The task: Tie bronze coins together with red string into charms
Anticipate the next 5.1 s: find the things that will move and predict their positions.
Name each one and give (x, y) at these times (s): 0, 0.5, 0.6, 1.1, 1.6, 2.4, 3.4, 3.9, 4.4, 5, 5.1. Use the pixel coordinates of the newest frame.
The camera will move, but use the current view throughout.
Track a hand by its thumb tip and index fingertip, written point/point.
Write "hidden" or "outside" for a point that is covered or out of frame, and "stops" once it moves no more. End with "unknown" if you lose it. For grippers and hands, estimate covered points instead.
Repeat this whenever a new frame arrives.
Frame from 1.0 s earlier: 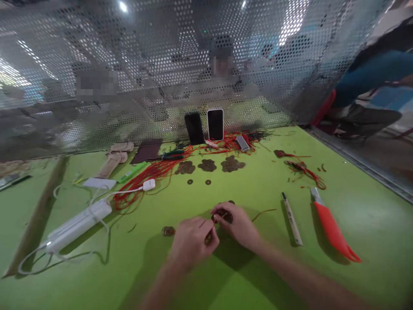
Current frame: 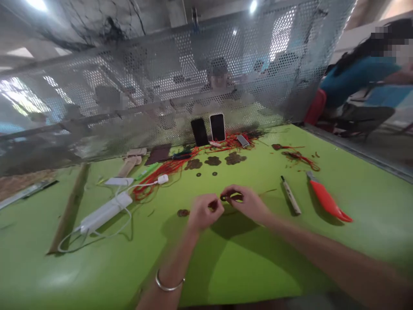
dark bronze coin: (223, 197) (226, 194) (226, 196) (227, 192) (244, 201) (250, 217) stops
wooden-handled carving knife: (291, 196) (291, 196) (291, 196) (291, 196) (291, 196) (293, 178) (286, 195) (284, 194) (280, 189) stops
red string with threaded coins: (266, 192) (193, 210) (193, 211) (193, 210) (225, 214) (213, 213) stops
left hand: (220, 204)/(216, 212) (225, 204)/(220, 212) (225, 204)/(220, 212) (226, 196)/(224, 204) (218, 198)/(218, 196) (254, 240)/(257, 224) (247, 248)/(251, 228) (246, 243)/(253, 230) (246, 240)/(250, 225) stops
right hand: (229, 200)/(223, 196) (229, 197)/(227, 193) (229, 197)/(227, 193) (229, 197)/(229, 193) (244, 206)/(242, 202) (281, 168)/(274, 173) (257, 215)/(265, 210) (256, 213)/(264, 209) (255, 209)/(264, 205) stops

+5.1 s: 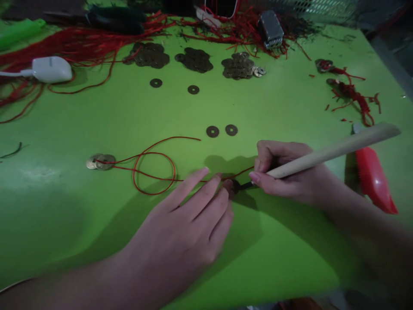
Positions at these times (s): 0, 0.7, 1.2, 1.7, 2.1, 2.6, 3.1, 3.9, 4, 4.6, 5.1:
wooden-handled carving knife: (321, 156) (329, 175) (323, 187) (320, 194) (319, 194) (321, 191) (321, 192) (321, 196) (324, 193) (321, 196) (320, 193)
left hand: (219, 226)/(231, 203) (219, 237)/(236, 206) (224, 241)/(232, 213) (221, 235)/(232, 213) (221, 238)/(231, 214) (221, 234)/(232, 213) stops
right hand: (246, 183)/(270, 179) (252, 180)/(274, 176) (251, 189)/(269, 190) (252, 189)/(273, 191) (251, 190)/(269, 191) (254, 190)/(277, 193) (253, 188)/(273, 192) (249, 187)/(268, 191) stops

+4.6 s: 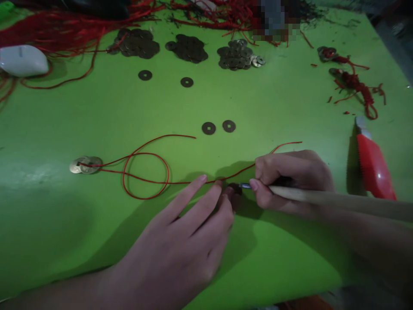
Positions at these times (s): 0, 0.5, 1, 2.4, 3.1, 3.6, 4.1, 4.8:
wooden-handled carving knife: (329, 200) (328, 196) (328, 198) (334, 190) (334, 192) (338, 197) (338, 198) (340, 193)
right hand: (250, 187)/(272, 197) (250, 186)/(272, 195) (249, 185)/(269, 193) (256, 183)/(279, 189) (249, 187)/(268, 191) (250, 186)/(272, 193) (251, 186)/(273, 193) (253, 185)/(278, 194)

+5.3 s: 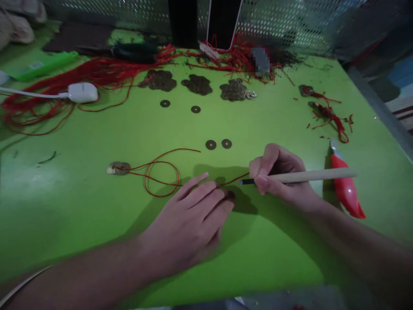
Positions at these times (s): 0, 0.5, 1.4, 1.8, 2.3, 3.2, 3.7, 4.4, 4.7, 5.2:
dark bronze coin: (230, 196) (233, 198) (243, 201) (243, 201) (243, 201) (225, 196) (228, 199) (228, 198) (227, 199) (226, 193)
wooden-handled carving knife: (298, 177) (313, 191) (341, 217) (350, 227) (388, 248) (297, 196) (288, 202) (291, 197) (285, 186) (285, 174)
left hand: (223, 220)/(234, 203) (247, 203)/(245, 196) (250, 223)/(256, 230) (254, 227)/(258, 235) (207, 177)/(214, 179) (241, 257)/(245, 219) (238, 266)/(247, 223) (253, 277)/(244, 217) (254, 287)/(244, 219) (247, 265)/(241, 216)
right hand: (255, 182)/(266, 178) (264, 209)/(277, 198) (282, 241)/(307, 230) (283, 250)/(313, 243) (299, 237)/(330, 248) (239, 190)/(244, 187) (240, 193)/(252, 196) (240, 193)/(252, 195) (237, 193)/(242, 187) (238, 182)/(250, 178)

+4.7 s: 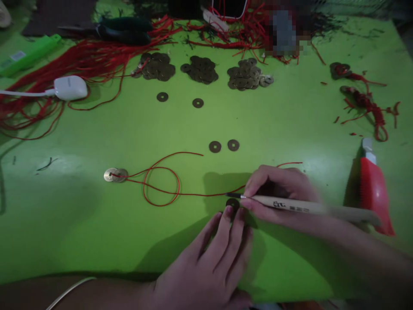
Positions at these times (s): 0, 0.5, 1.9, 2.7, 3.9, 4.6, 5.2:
dark bronze coin: (232, 205) (231, 201) (232, 202) (232, 201) (230, 217) (223, 214) (241, 225)
wooden-handled carving knife: (303, 208) (351, 225) (325, 217) (321, 216) (357, 267) (393, 180) (393, 180)
left hand: (257, 300)/(250, 229) (251, 277)/(246, 226) (256, 247)/(247, 214) (255, 246)/(246, 214) (232, 250)/(244, 228) (221, 223)/(221, 215) (229, 240)/(234, 227)
right hand: (244, 206)/(250, 202) (246, 196)/(259, 190) (241, 190)/(258, 194) (240, 190)/(257, 194) (258, 184)/(251, 185) (277, 188)/(260, 185) (253, 225)/(245, 230)

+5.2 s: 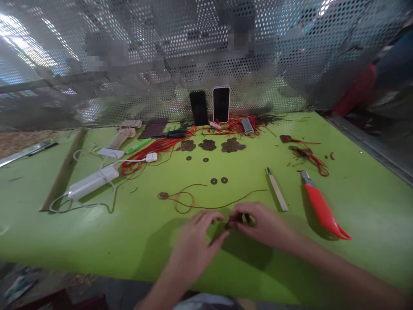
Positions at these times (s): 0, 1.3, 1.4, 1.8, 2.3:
dark bronze coin: (229, 225) (233, 202) (233, 202) (234, 199) (231, 203)
red string with threaded coins: (188, 202) (188, 190) stops
left hand: (220, 230)/(222, 220) (214, 201)/(217, 201) (216, 202)/(218, 202) (217, 205)/(219, 205) (217, 206)/(221, 208)
right hand: (235, 223)/(231, 227) (233, 207)/(228, 200) (234, 208)/(228, 200) (234, 204)/(229, 197) (238, 207)/(228, 203)

